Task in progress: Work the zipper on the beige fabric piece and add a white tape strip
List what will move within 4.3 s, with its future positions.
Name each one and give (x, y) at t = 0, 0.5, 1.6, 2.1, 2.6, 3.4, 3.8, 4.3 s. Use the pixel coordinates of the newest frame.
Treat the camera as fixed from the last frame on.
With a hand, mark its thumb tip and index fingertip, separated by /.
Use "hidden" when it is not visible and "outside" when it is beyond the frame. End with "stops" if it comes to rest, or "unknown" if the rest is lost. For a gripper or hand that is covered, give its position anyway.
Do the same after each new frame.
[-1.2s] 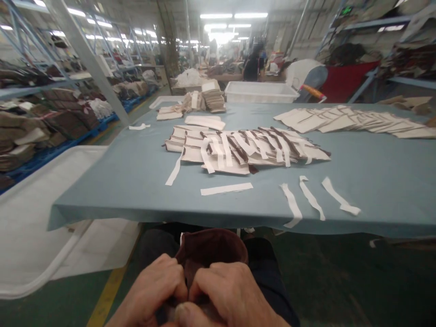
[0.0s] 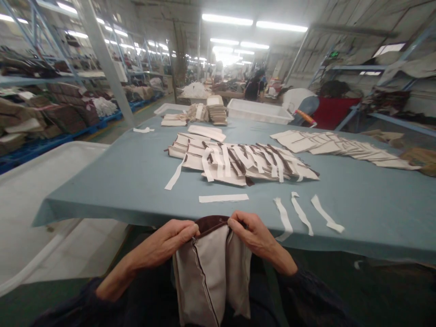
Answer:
beige zippered fabric piece with brown lining: (211, 272) (230, 277) (217, 293) (216, 294) (218, 295) (215, 297) stops
left hand: (200, 226)/(192, 245) (223, 250)/(210, 253) (217, 260)/(213, 268) (217, 260)/(211, 268) (221, 260)/(213, 269) (213, 260)/(209, 263) (213, 259)/(207, 263) (212, 255)/(202, 259)
right hand: (231, 221)/(238, 232) (245, 226)/(254, 236) (215, 264)/(221, 267) (215, 263)/(219, 269) (221, 259)/(233, 272) (220, 254)/(235, 264) (219, 252)/(234, 261) (218, 246)/(223, 258)

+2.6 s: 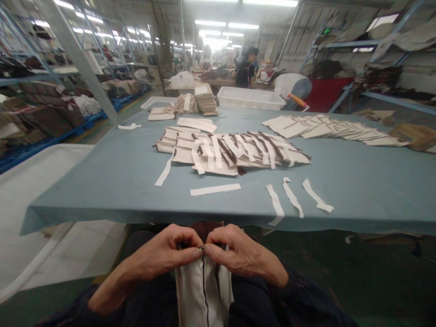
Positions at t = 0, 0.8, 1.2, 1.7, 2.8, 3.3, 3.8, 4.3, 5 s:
beige zippered fabric piece with brown lining: (204, 284) (202, 286) (202, 285) (201, 284) (190, 286) (194, 285) (195, 283) (195, 289) (199, 291)
left hand: (205, 252)/(200, 261) (199, 252)/(196, 255) (200, 251)/(194, 255) (198, 247)/(189, 252) (184, 252)/(176, 259) (189, 249)/(176, 256) (182, 244)/(177, 249) (186, 248)/(182, 260) (188, 252)/(186, 267)
right hand: (208, 250)/(220, 261) (207, 245)/(222, 253) (207, 243)/(221, 250) (205, 238)/(210, 249) (190, 254)/(189, 254) (190, 251)/(189, 251) (191, 245)/(193, 248) (192, 247)/(195, 253) (197, 248)/(200, 254)

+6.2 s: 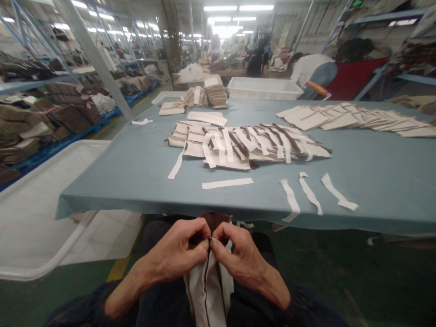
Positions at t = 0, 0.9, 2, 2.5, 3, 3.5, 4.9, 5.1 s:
beige zippered fabric piece with brown lining: (208, 284) (204, 293) (200, 296) (198, 291) (200, 301) (194, 296) (210, 282) (207, 283)
left hand: (202, 246)/(203, 250) (192, 252)/(200, 264) (197, 255)/(192, 269) (201, 251)/(188, 267) (203, 269)/(191, 287) (200, 263)/(186, 275) (210, 247)/(204, 251) (206, 250)/(201, 254)
right hand: (213, 241)/(217, 249) (208, 255)/(205, 260) (208, 259)/(204, 264) (201, 262)/(209, 269) (200, 274)/(220, 280) (195, 267)/(216, 282) (207, 246)/(217, 249) (207, 247)/(215, 254)

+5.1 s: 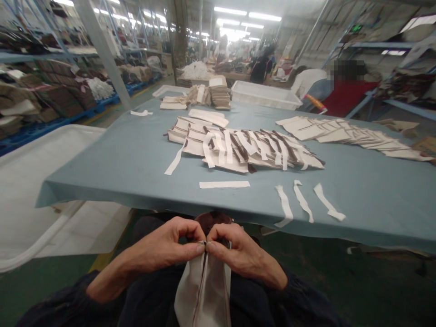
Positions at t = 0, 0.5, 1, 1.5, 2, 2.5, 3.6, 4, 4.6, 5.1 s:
beige zippered fabric piece with brown lining: (204, 284) (201, 287) (197, 290) (200, 289) (202, 293) (207, 283) hidden hidden (170, 230) (193, 258)
white tape strip: (175, 160) (175, 160) (175, 160) (175, 160) (175, 160) (175, 160) (175, 160) (178, 169) (187, 200) (201, 229)
left hand: (205, 250)/(199, 254) (201, 251)/(195, 255) (189, 252)/(186, 257) (194, 254)/(188, 258) (194, 253)/(187, 259) (196, 243)/(195, 254) unknown
right hand: (206, 246)/(213, 254) (204, 246)/(209, 255) (199, 253)/(202, 257) (206, 246)/(208, 257) (206, 255)/(212, 261) (208, 250)/(208, 253) (174, 157)/(180, 163) unknown

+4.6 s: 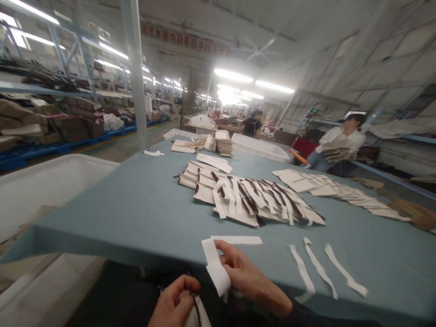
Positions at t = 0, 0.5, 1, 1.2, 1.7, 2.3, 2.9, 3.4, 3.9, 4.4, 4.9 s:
beige zippered fabric piece with brown lining: (194, 313) outside outside outside outside outside outside outside outside outside outside
white tape strip: (215, 266) (230, 312) (247, 316) (250, 305) (249, 304) outside outside outside outside outside outside
left hand: (205, 295)/(204, 298) outside outside outside outside outside outside outside outside outside (220, 318)/outside
right hand: (211, 272)/(200, 253) outside/(222, 293) (253, 325)/outside (260, 313)/(252, 318) outside/(258, 301) outside outside outside outside outside outside

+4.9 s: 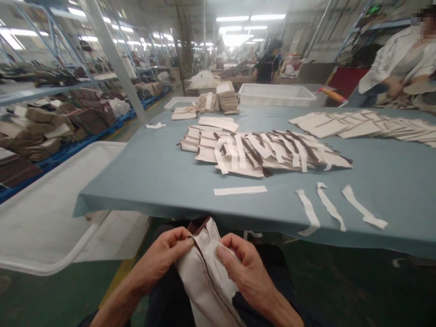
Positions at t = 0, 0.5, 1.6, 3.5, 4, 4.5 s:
beige zippered fabric piece with brown lining: (206, 280) (212, 290) (216, 290) hidden hidden hidden
left hand: (199, 240)/(191, 249) (209, 243)/(199, 258) (216, 247)/(214, 271) unknown
right hand: (216, 246)/(219, 259) (217, 258)/(222, 272) (222, 254)/(227, 268) unknown

